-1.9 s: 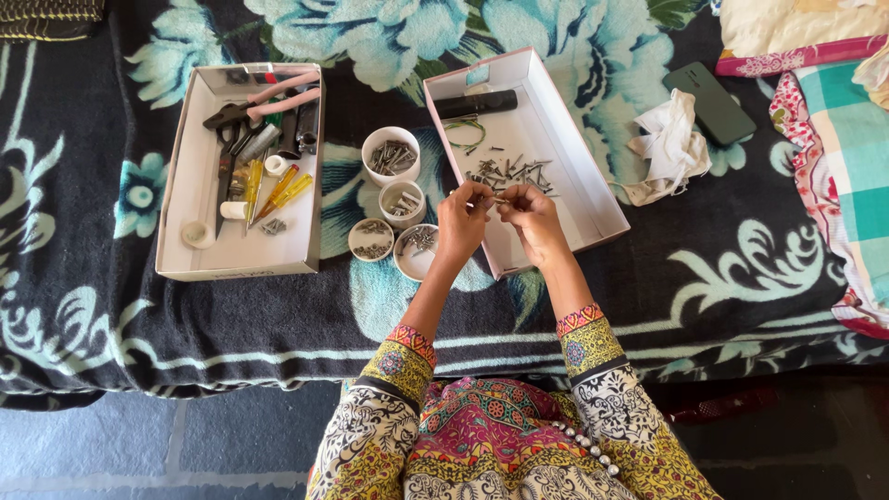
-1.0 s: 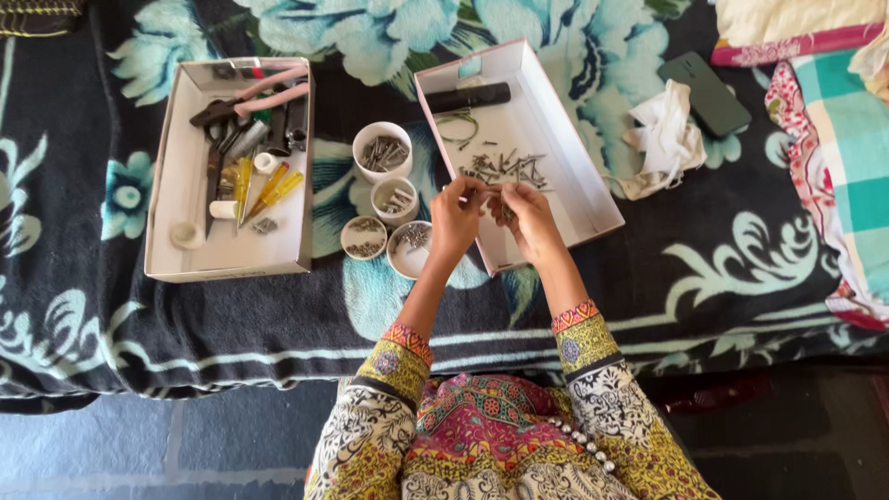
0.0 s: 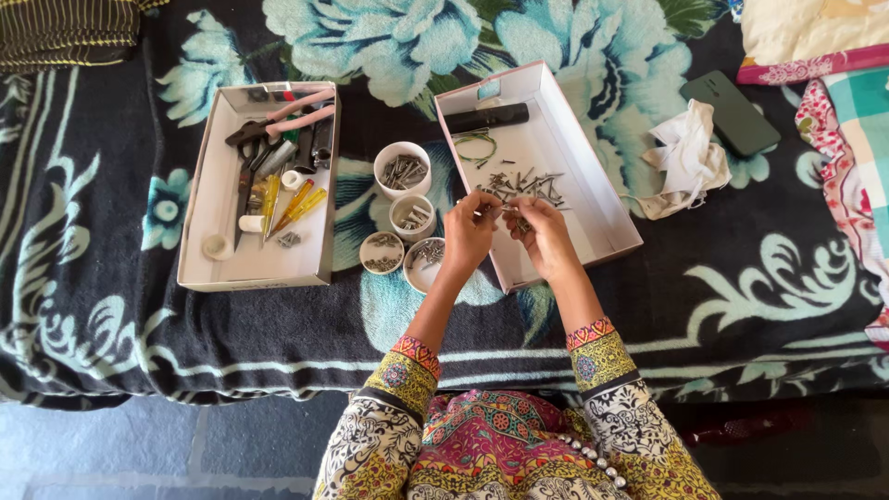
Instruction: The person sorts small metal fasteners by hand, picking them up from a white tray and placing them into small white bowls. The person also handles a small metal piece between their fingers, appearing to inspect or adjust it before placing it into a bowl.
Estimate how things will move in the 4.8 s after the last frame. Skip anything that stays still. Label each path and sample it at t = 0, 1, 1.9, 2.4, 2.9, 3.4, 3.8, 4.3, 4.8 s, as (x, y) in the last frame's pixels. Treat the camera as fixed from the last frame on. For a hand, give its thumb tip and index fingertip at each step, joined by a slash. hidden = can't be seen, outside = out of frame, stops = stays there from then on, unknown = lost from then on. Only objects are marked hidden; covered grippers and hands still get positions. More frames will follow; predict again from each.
small metal bolt: (504, 207) (511, 204) (514, 209) (512, 215) (473, 202) (411, 219) (385, 240) (339, 240) (340, 238)
handful of small metal nuts: (521, 226) hidden hidden hidden (529, 220) (444, 244) (429, 255) (398, 246) (386, 246)
left hand: (494, 210)/(493, 204) (504, 207)/(495, 217) (506, 208)/(504, 202) (500, 215)/(499, 210) (468, 203)/(484, 202) (411, 226)/(419, 221) (388, 243)/(393, 238) (343, 243)/(346, 237) (344, 242)/(346, 235)
right hand: (523, 203)/(516, 207) (521, 217)/(523, 206) (523, 210)/(522, 203) (523, 214)/(524, 205) (568, 194)/(532, 195) (459, 235)/(458, 243) (444, 265)/(439, 260) (405, 249)/(400, 245) (397, 247)/(387, 242)

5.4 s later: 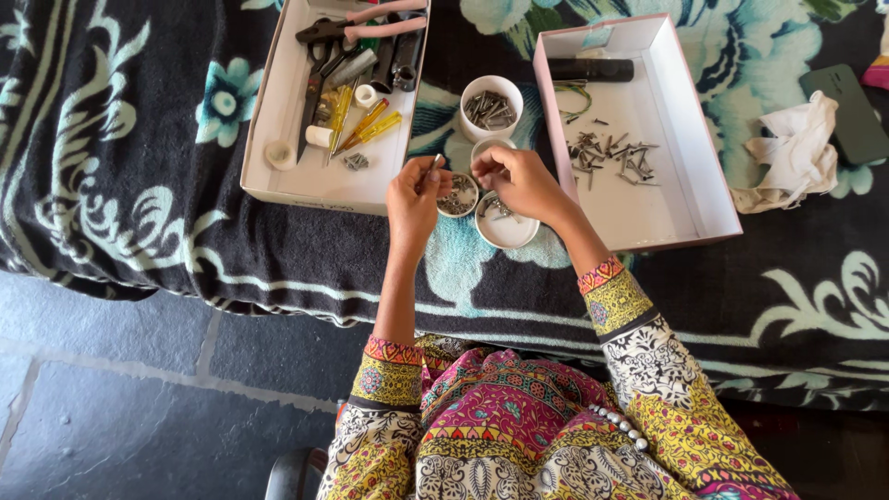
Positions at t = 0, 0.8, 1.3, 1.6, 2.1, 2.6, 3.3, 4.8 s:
small metal bolt: (435, 162) (493, 127) (491, 109) (481, 135) (490, 130) (487, 122) (599, 175) (625, 159)
bunch of dark metal screws: hidden hidden hidden hidden hidden (615, 152) (664, 154) (641, 160)
left hand: (435, 168)/(441, 160) (493, 139)/(493, 136) (489, 120)/(493, 114) (484, 135)/(483, 127) (487, 130)/(487, 129) (493, 126)/(490, 118) (599, 181)/(602, 175) (622, 150)/(622, 157)
right hand: (487, 179)/(477, 169) (543, 155)/(538, 151) (577, 170)/(575, 166) (573, 171)/(574, 168) (599, 166)/(594, 163) (611, 151)/(618, 152) (666, 159)/(666, 155) (646, 162)/(639, 167)

